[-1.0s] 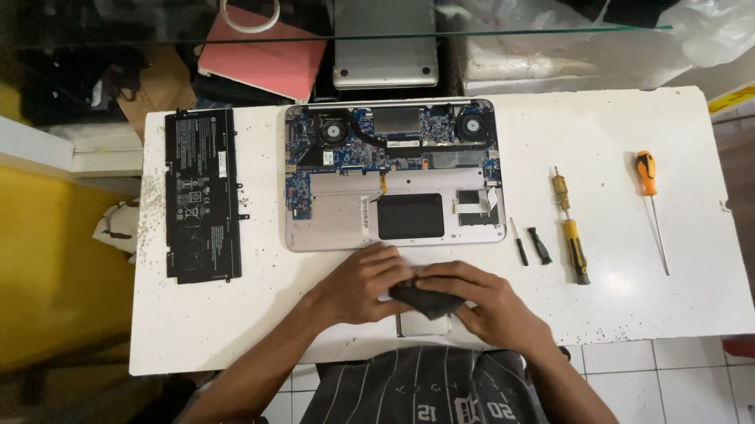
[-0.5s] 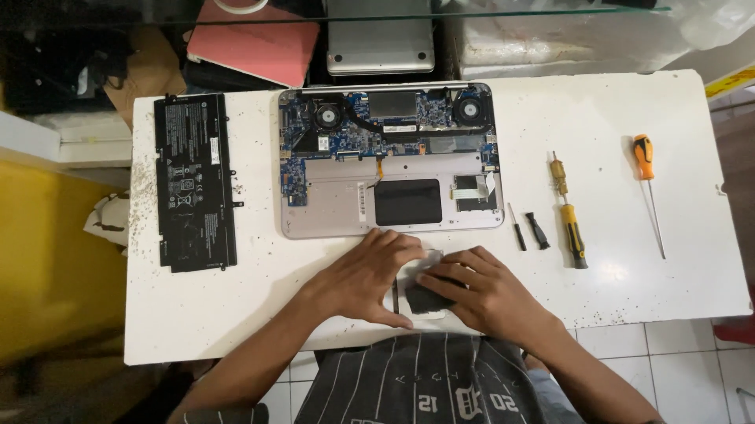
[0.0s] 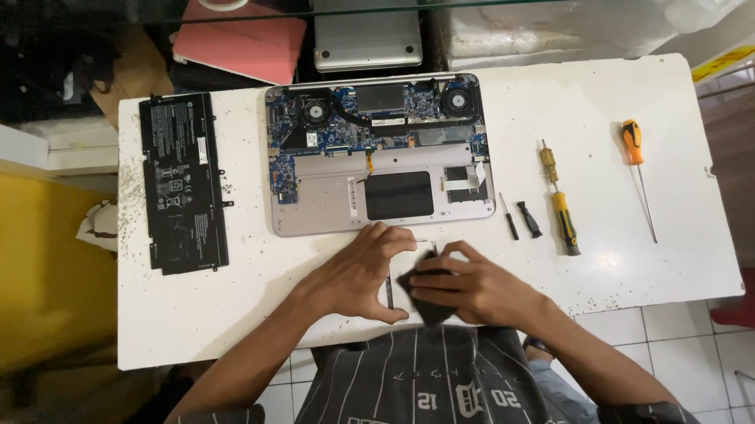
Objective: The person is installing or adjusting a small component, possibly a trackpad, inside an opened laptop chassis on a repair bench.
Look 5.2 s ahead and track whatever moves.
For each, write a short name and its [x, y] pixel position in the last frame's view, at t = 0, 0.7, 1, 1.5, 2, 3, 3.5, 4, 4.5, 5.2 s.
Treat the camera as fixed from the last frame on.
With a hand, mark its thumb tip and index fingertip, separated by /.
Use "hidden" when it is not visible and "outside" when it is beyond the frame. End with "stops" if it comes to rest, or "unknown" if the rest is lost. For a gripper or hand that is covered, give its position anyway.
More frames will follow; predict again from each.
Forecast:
black cleaning cloth: [429, 287] [422, 261] [419, 267] [425, 256] [408, 288] [422, 276] [427, 266] [405, 291] [408, 270] [429, 256]
left hand: [403, 315]/[418, 250] [403, 315]/[415, 248] [407, 317]/[412, 247] [408, 320]/[412, 246] [401, 315]/[414, 245] [405, 316]/[414, 241] [407, 317]/[413, 244] [399, 315]/[415, 246] [403, 314]/[411, 242] [404, 311]/[411, 235]
right hand: [441, 294]/[416, 294] [420, 269]/[408, 266] [420, 275]/[402, 266] [431, 264]/[416, 246] [408, 298]/[387, 277] [443, 276]/[400, 267] [443, 270]/[410, 251] [401, 289]/[383, 286] [415, 276]/[393, 262] [433, 266]/[410, 239]

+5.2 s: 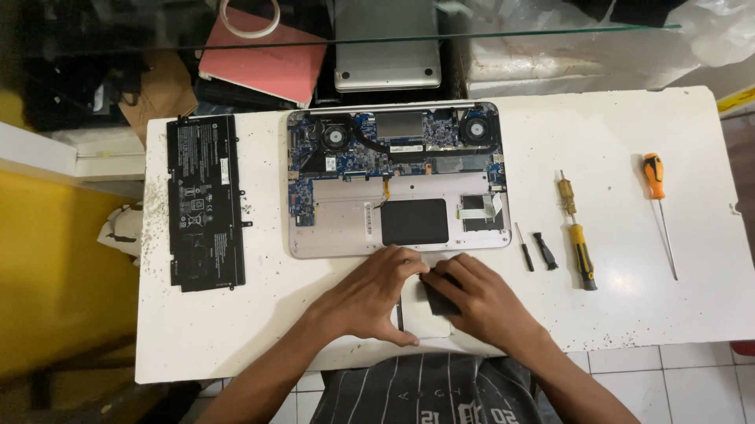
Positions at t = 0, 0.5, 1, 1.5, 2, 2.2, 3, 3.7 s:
black cleaning cloth: [444, 290] [429, 301] [432, 322] [432, 327] [432, 321] [443, 300] [446, 302] [439, 305]
silver trackpad plate: [425, 303] [422, 305] [424, 310] [421, 317] [425, 318] [425, 316] [431, 307] [430, 305]
left hand: [417, 345]/[427, 271] [416, 347]/[423, 274] [419, 356]/[430, 281] [418, 355]/[434, 292] [426, 346]/[432, 284] [419, 348]/[430, 274] [425, 335]/[415, 279] [422, 360]/[434, 354]
right hand: [447, 300]/[425, 272] [438, 311]/[413, 284] [443, 323]/[409, 310] [433, 330]/[408, 326] [417, 331]/[411, 323] [431, 311]/[417, 306] [437, 314]/[420, 306] [446, 307]/[410, 305]

